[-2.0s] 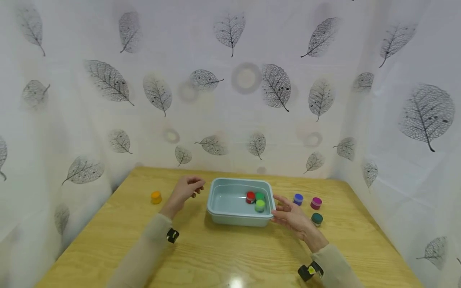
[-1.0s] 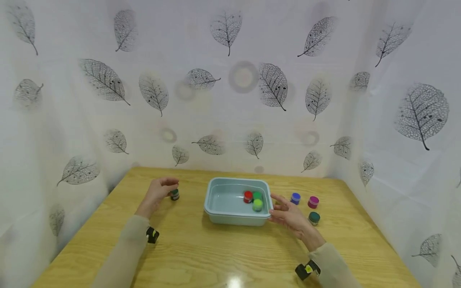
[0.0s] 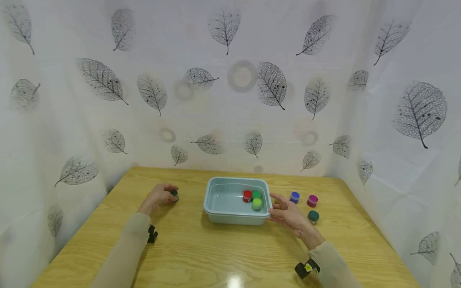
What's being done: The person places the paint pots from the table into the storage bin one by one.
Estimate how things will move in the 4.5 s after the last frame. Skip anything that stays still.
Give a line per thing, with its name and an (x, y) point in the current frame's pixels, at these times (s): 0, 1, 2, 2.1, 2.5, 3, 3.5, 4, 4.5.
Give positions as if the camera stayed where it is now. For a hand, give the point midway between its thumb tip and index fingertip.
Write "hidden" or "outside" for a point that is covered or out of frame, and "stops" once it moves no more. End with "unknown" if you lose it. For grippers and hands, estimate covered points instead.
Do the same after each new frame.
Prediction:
dark green paint pot: (174, 195) (183, 189) (202, 183) (205, 183) (213, 185) (225, 188) (233, 191) (240, 198) (243, 203)
left hand: (176, 195) (185, 187) (204, 181) (207, 182) (215, 184) (227, 188) (235, 191) (242, 199) (244, 204)

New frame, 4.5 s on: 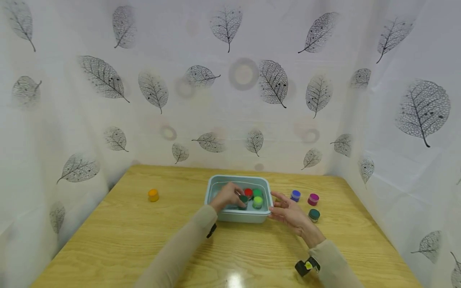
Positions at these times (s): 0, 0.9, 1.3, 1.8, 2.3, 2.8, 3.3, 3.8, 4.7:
left hand: (245, 202) (245, 203) (245, 202) (244, 195) (237, 185) (221, 179) (202, 183) (186, 186) (155, 183)

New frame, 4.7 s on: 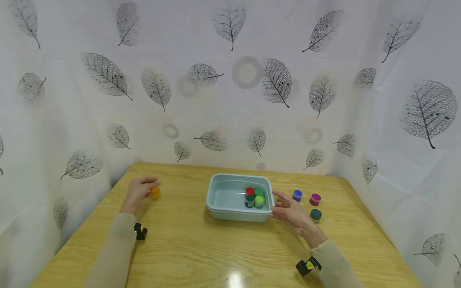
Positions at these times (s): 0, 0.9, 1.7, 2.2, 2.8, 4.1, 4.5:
orange paint pot: (155, 193) (156, 193) (168, 187) (182, 185) (190, 183) (215, 179) (223, 182)
left hand: (157, 181) (157, 193) (170, 185) (185, 184) (192, 182) (217, 179) (224, 180)

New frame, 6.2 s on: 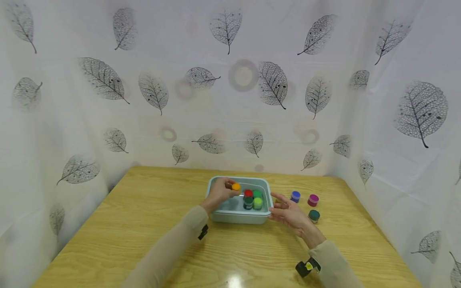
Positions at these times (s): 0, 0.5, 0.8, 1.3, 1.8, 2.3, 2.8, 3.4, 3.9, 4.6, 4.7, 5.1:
orange paint pot: (236, 189) (239, 195) stops
left hand: (238, 190) (240, 197) (239, 199) (238, 200) (238, 196) (237, 193) (234, 187) (220, 189) (212, 193) (209, 195) stops
right hand: (271, 201) (271, 201) (271, 201) (271, 201) (271, 201) (271, 201) (273, 201) (290, 200) (296, 204) (292, 210) (291, 211) (289, 218)

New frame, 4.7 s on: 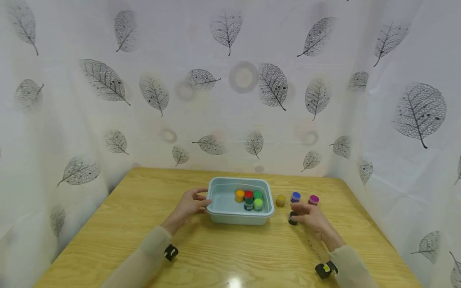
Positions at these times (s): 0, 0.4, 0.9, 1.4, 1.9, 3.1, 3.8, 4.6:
black paint pot: (293, 218) (291, 218) (288, 213) (280, 203) (263, 199) (241, 199) (239, 201) (240, 203)
right hand: (292, 212) (290, 219) (286, 211) (277, 202) (261, 198) (238, 198) (236, 200) (236, 202)

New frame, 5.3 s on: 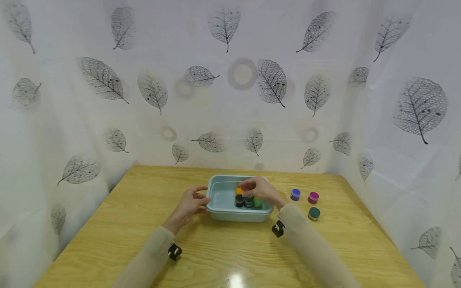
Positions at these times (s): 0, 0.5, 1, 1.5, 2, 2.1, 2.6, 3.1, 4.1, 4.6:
ochre yellow paint pot: (280, 198) (280, 198) (280, 198) (280, 198) (280, 198) (279, 198) (277, 200) (275, 183) (249, 184) (239, 189)
right hand: (241, 192) (254, 186) (271, 185) (278, 190) (277, 197) (277, 198) (274, 199) (273, 181) (246, 184) (236, 190)

